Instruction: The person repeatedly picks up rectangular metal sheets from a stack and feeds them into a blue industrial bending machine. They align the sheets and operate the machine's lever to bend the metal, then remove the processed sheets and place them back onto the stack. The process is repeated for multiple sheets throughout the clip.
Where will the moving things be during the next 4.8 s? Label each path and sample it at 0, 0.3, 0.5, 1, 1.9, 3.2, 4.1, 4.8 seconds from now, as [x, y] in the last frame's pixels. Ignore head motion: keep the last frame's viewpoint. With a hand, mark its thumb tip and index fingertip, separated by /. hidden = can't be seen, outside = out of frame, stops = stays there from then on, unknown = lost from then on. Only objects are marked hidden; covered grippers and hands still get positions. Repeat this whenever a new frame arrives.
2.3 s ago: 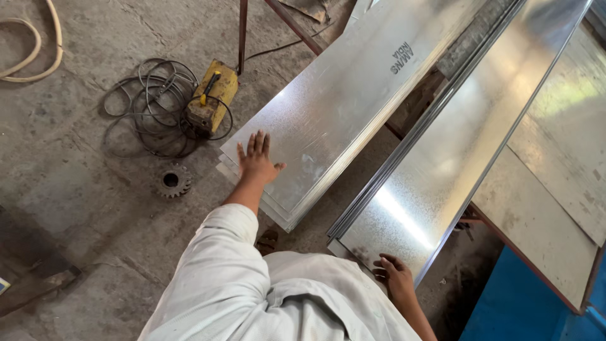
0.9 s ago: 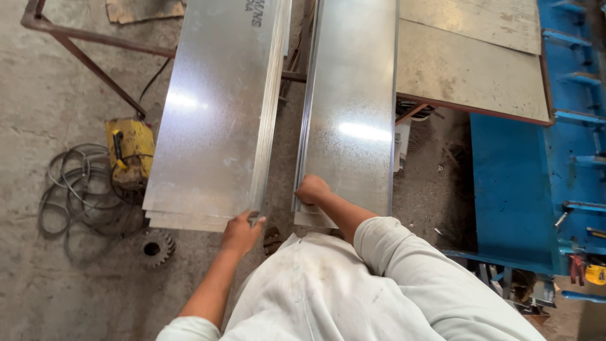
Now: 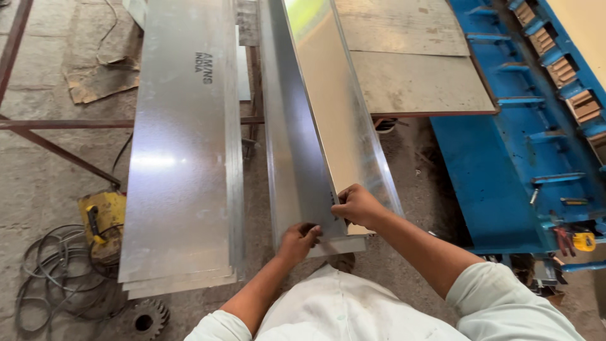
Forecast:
long galvanized metal sheet: [339, 109] [442, 88] [486, 88] [441, 94] [560, 57] outside outside outside
left hand: [317, 228]/[319, 229] [372, 232]/[374, 235] [390, 230]/[389, 235] [373, 221]/[359, 225] [454, 210]/[453, 209] [490, 188]/[476, 189] [509, 182]/[498, 183] [497, 183]/[481, 187]
right hand: [333, 210]/[337, 216] [402, 204]/[407, 210] [435, 200]/[426, 201] [437, 194]/[450, 194] [568, 218]/[567, 220] [554, 200]/[557, 201] [555, 198]/[560, 200] [559, 197]/[560, 199]

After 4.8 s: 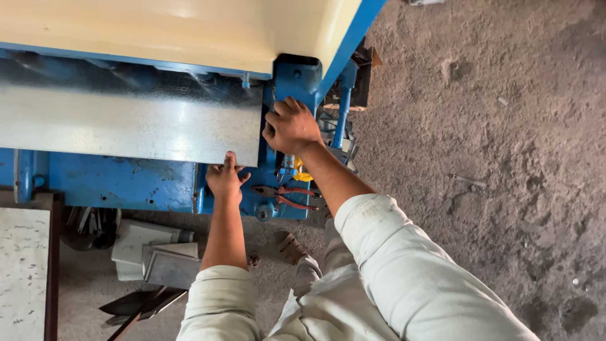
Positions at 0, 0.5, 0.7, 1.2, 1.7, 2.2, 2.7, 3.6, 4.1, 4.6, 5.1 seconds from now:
long galvanized metal sheet: [133, 118] [117, 117] [109, 114] [129, 111] [146, 105] [150, 109] [146, 108] [143, 105] [136, 104] [129, 103] [122, 100]
left hand: [230, 150]/[229, 163] [231, 154]/[232, 162] [236, 153]/[235, 158] [236, 152]/[235, 153] [239, 151]/[238, 149] stops
right hand: [271, 125]/[275, 125] [270, 122]/[275, 119] [272, 129]/[275, 121] [274, 128]/[277, 121] [277, 129]/[281, 126] [275, 125]/[279, 120] [274, 120]/[282, 115] stops

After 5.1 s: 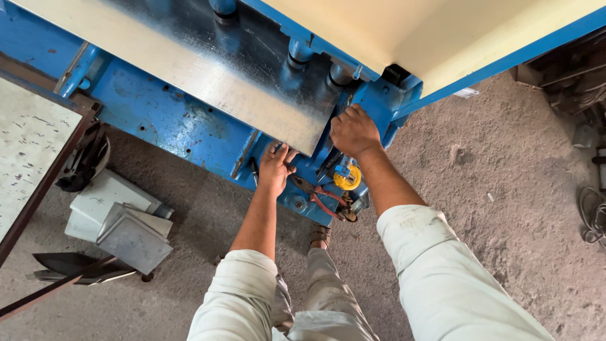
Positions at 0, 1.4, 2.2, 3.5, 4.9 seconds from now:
long galvanized metal sheet: [208, 59] [193, 62] [114, 190] hidden outside
left hand: [284, 144]/[282, 140] [286, 150]/[286, 154] [230, 270]/[222, 256] outside outside
right hand: [333, 130]/[339, 128] [322, 139]/[329, 122] [292, 147]/[296, 139] outside unknown

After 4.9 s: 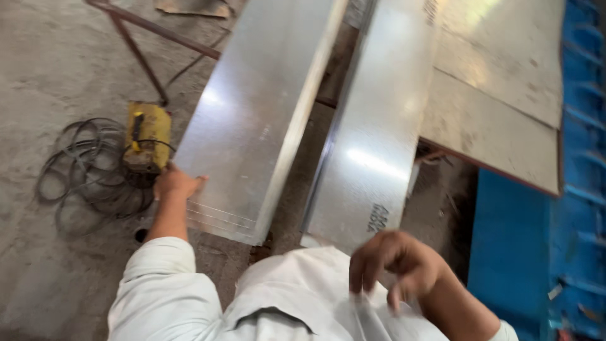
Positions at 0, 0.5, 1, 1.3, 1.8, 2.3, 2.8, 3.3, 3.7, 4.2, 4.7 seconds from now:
long galvanized metal sheet: [260, 109] [249, 151] [249, 151] [249, 151] [249, 151] [249, 151] [249, 151] [249, 151] hidden hidden hidden
long galvanized metal sheet with AM/NS India stamps: [381, 118] [381, 118] [381, 118] [449, 177] [450, 178] [445, 182] [560, 219] outside outside outside outside
left hand: [207, 178]/[165, 161] [293, 213]/[285, 211] [333, 237]/[317, 225] [348, 239]/[334, 226] [347, 222]/[343, 228] [345, 222]/[351, 230] [412, 249]/[417, 255] [444, 271]/[437, 265] [477, 309]/[465, 289] [539, 309]/[528, 302] [541, 295]/[535, 291]
right hand: [395, 296]/[370, 288] outside [409, 230]/[411, 230] [401, 230]/[404, 226] [396, 222]/[394, 217] [420, 241]/[404, 245] [432, 245]/[419, 241] [501, 298]/[489, 295] [535, 324]/[522, 320] [583, 310]/[573, 308] [588, 314]/[591, 313]

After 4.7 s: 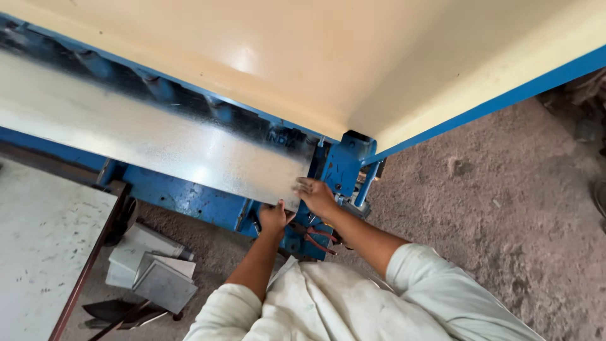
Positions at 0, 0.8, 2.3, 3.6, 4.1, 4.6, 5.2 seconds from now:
long galvanized metal sheet with AM/NS India stamps: [156, 128] [191, 140] [204, 135] [152, 124] [157, 129] [178, 136] [205, 145]
left hand: [282, 201]/[279, 197] [280, 190]/[278, 192] [282, 188]/[279, 192] [284, 197]/[283, 197] [283, 199]/[277, 200] [286, 197]/[282, 196] [287, 196]/[283, 193]
right hand: [296, 190]/[300, 178] [314, 177]/[311, 176] [313, 172]/[313, 170] [315, 175]/[313, 172] [314, 173]/[312, 172] [315, 170]/[315, 167] [315, 169]/[318, 168]

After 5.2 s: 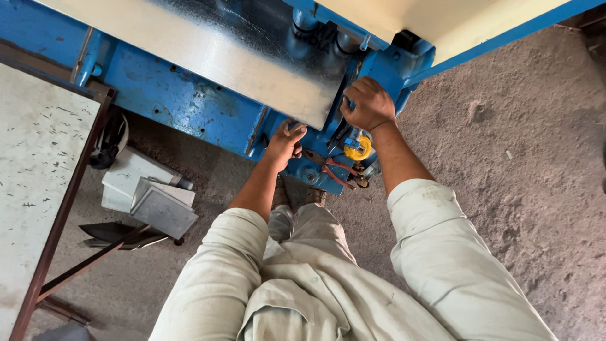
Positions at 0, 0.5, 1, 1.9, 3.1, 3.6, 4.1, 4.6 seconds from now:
long galvanized metal sheet with AM/NS India stamps: [213, 47] [212, 47] [211, 45] [162, 121] outside outside outside outside
left hand: [305, 127]/[300, 124] [304, 125]/[299, 125] [304, 125]/[299, 127] [265, 186]/[260, 175] outside outside outside outside
right hand: [346, 98]/[349, 97] [346, 98]/[348, 97] [345, 99]/[349, 98] [320, 93]/[327, 74] outside outside outside [58, 338]/[68, 330]

